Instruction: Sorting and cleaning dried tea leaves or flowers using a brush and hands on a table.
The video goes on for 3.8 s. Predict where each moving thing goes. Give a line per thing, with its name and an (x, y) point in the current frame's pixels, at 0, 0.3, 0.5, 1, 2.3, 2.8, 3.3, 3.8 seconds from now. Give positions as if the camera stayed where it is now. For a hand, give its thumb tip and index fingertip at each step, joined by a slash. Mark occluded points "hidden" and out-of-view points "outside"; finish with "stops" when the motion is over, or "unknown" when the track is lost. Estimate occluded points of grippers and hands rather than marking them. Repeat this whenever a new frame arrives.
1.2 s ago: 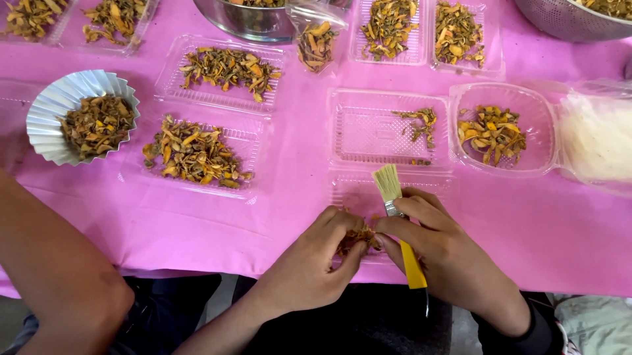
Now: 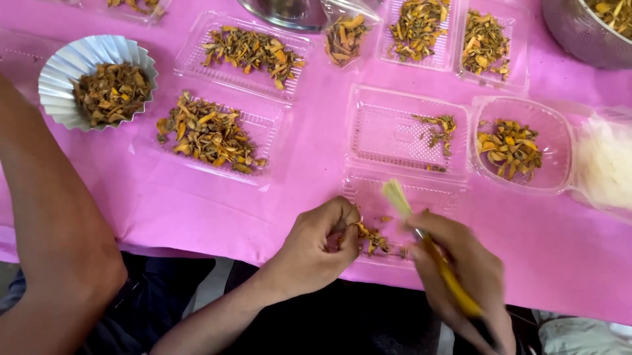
yellow-handled brush: (439, 262) (433, 296) (408, 293) (431, 275) (394, 263) (400, 291) (397, 295) (411, 261)
small orange dried flower piece: (359, 227) (360, 227) (357, 225) (360, 230) (360, 237) (352, 219) (347, 218) (354, 228)
left hand: (355, 236)/(351, 240) (354, 233)/(349, 238) (353, 232)/(352, 238) (352, 234)/(350, 242) (354, 240)/(364, 241) (350, 222)/(348, 233) (341, 217)/(338, 227) (349, 229)/(346, 241)
right hand: (405, 248)/(392, 241) (415, 279)/(406, 267) (395, 281)/(390, 264) (410, 267)/(402, 249) (368, 241)/(366, 244) (390, 280)/(397, 257) (379, 272)/(372, 256) (390, 245)/(379, 229)

